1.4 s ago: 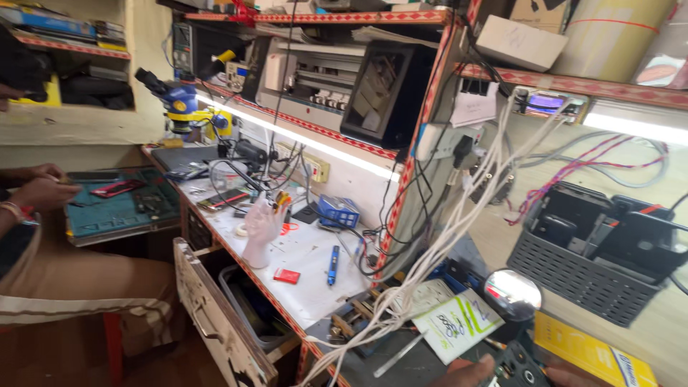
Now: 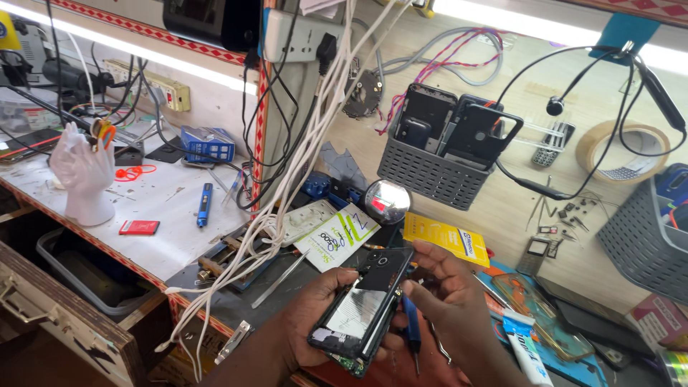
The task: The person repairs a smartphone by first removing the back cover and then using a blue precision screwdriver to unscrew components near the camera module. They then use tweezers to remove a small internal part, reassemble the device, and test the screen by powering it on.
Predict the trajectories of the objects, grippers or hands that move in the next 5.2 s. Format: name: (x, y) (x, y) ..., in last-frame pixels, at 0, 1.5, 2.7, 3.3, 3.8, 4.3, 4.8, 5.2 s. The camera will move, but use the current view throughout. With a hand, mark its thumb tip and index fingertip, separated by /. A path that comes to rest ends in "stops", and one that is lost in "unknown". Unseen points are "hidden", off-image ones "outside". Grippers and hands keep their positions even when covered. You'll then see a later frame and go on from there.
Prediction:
black smartphone with exposed battery: (363, 306) (372, 326) (367, 325) (373, 330) (375, 329) (374, 340) stops
left hand: (351, 270)/(398, 290) (369, 284)/(406, 319) (364, 274)/(401, 296) (373, 276)/(407, 314) (377, 283)/(407, 321) (371, 284)/(389, 303) (368, 280)/(385, 295) (370, 280)/(382, 293)
right hand: (410, 287)/(412, 253) (395, 302)/(401, 277) (391, 298)/(409, 277) (390, 303)/(403, 276) (395, 297)/(404, 274) (406, 286)/(408, 300) (410, 279)/(421, 305) (411, 281)/(418, 306)

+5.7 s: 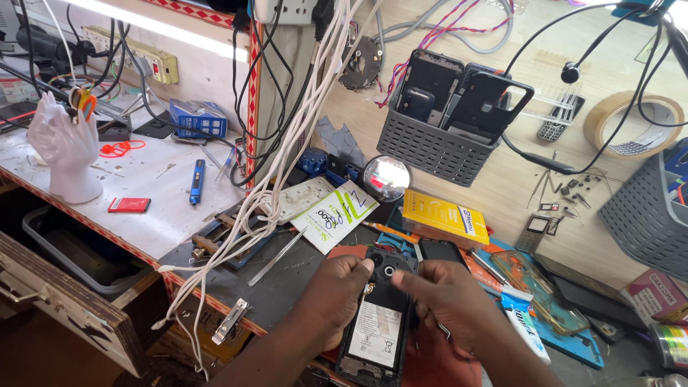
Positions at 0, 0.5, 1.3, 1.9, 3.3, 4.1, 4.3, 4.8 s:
black smartphone with exposed battery: (378, 317) (375, 312) (373, 292) (380, 243) (400, 266) (389, 301) (390, 302) (376, 288)
left hand: (371, 261)/(381, 276) (360, 257)/(370, 271) (345, 244)/(363, 249) (368, 254)/(378, 262) (368, 262)/(386, 281) (357, 253)/(373, 275) (359, 253)/(375, 272) (343, 244)/(366, 259)
right hand: (399, 273)/(409, 293) (408, 276)/(411, 291) (400, 302)/(412, 321) (415, 278)/(418, 303) (432, 254)/(406, 264) (419, 261)/(406, 281) (419, 261)/(405, 279) (408, 272)/(413, 293)

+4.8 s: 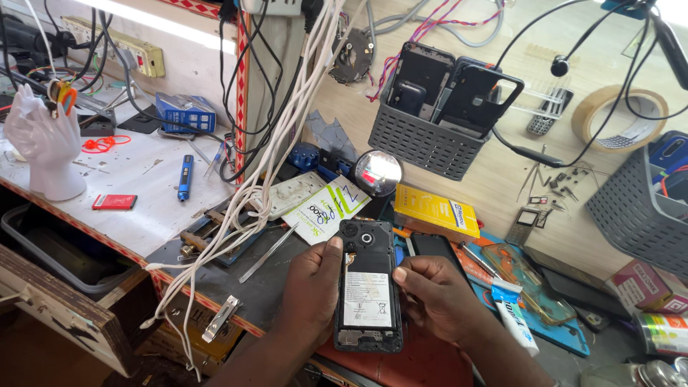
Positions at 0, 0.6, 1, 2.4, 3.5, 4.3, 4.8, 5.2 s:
black smartphone with exposed battery: (368, 286) (369, 288) (372, 316) (367, 314) (384, 264) (365, 260) (371, 264) (375, 262)
left hand: (335, 241)/(358, 256) (320, 237)/(345, 246) (342, 246)/(367, 264) (341, 242)/(364, 257) (351, 257)/(372, 267) (358, 257)/(366, 254) (371, 263)/(372, 256) (375, 264)/(375, 256)
right hand: (399, 270)/(404, 290) (396, 286)/(398, 311) (413, 256)/(397, 283) (410, 253)/(398, 284) (416, 247)/(398, 264) (482, 245)/(509, 224) (508, 227)/(556, 191) (513, 229)/(550, 192)

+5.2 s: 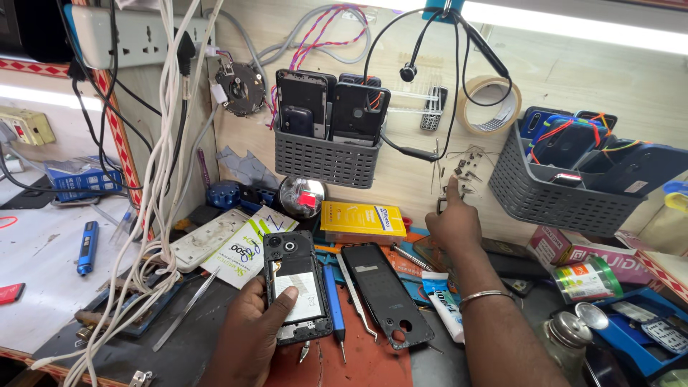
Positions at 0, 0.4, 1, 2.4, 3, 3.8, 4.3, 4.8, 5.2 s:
black smartphone with exposed battery: (296, 287) (295, 289) (273, 278) (238, 283) (238, 301) (253, 307) stops
blue precision screwdriver: (334, 305) (334, 305) (334, 305) (344, 262) (333, 252) (324, 262) (319, 268) (318, 268) (323, 265)
left hand: (294, 290)/(297, 280) (294, 290)/(295, 281) (272, 283)/(273, 270) (240, 290)/(233, 267) (234, 312)/(213, 264) (269, 327)/(266, 310) (266, 325)/(263, 322) (268, 323)/(264, 322) (270, 333)/(265, 304)
right hand: (433, 219)/(458, 177) (431, 217)/(461, 174) (457, 194)/(468, 199) (346, 256)/(336, 249) (329, 261)/(328, 246) (324, 273)/(320, 251) (314, 281)/(315, 260) stops

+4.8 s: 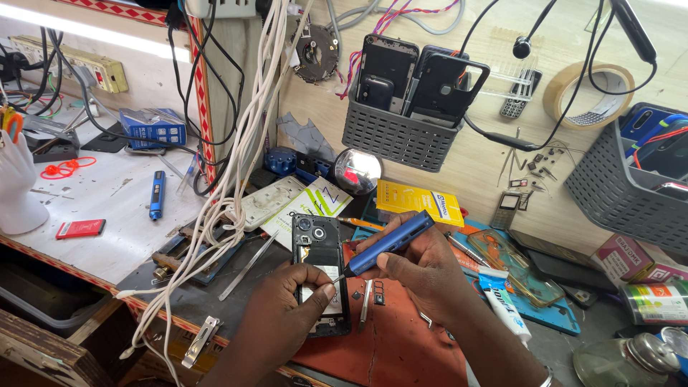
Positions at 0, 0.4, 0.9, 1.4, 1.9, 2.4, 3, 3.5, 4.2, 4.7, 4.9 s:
black smartphone with exposed battery: (319, 274) (319, 275) (324, 280) (324, 280) (323, 279) (323, 279) (323, 280) (322, 280) (323, 272) (305, 266) (306, 264)
blue precision screwdriver: (389, 244) (395, 241) (404, 232) (401, 231) (399, 233) (393, 230) (389, 230) (385, 230) (401, 219) (391, 235) (381, 239)
left hand: (331, 292)/(325, 290) (333, 302)/(327, 272) (334, 307)/(324, 245) (336, 308)/(324, 244) (336, 307)/(323, 246) (333, 309)/(325, 246) (331, 308)/(325, 243) (332, 308)/(325, 243) (334, 295)/(322, 234) (315, 285)/(306, 240) (316, 285)/(312, 250)
right hand: (382, 258)/(383, 234) (387, 255)/(387, 234) (392, 243)/(401, 223) (391, 245)/(399, 225) (387, 246)/(394, 227) (378, 245)/(383, 228) (375, 246)/(378, 229) (373, 246)/(378, 226) (389, 235)/(383, 226) (381, 246)/(383, 229) (375, 254)/(377, 234)

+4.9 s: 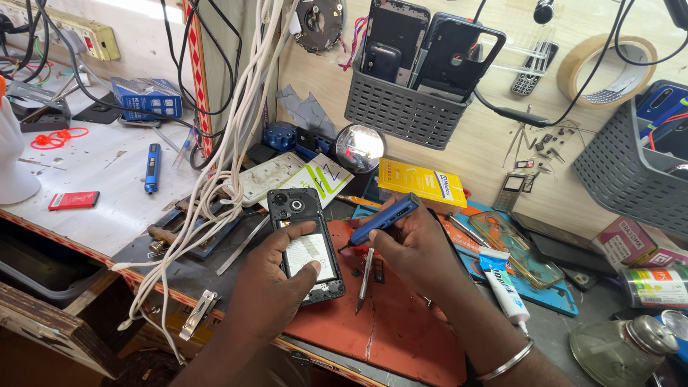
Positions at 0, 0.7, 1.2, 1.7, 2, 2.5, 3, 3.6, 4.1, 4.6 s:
black smartphone with exposed battery: (306, 245) (314, 249) (314, 248) (315, 249) (316, 250) (314, 251) (314, 251) (314, 253) (323, 262) (325, 265)
blue precision screwdriver: (384, 220) (393, 219) (394, 219) (394, 220) (395, 221) (395, 221) (395, 222) (398, 222) (402, 212) (395, 216)
left hand: (317, 266)/(313, 231) (332, 270)/(329, 259) (327, 268)/(324, 265) (324, 269)/(322, 266) (324, 270)/(322, 267) (323, 270)/(321, 267) (325, 269)/(322, 266) (326, 271)/(323, 267) (330, 286)/(330, 279) (330, 290)/(333, 280)
right hand: (377, 235)/(379, 215) (389, 230)/(389, 207) (389, 231)/(389, 210) (388, 233)/(388, 211) (389, 235)/(387, 213) (386, 235)/(386, 212) (386, 237)/(387, 215) (388, 237)/(389, 219) (391, 225)/(404, 200) (379, 229)/(387, 210)

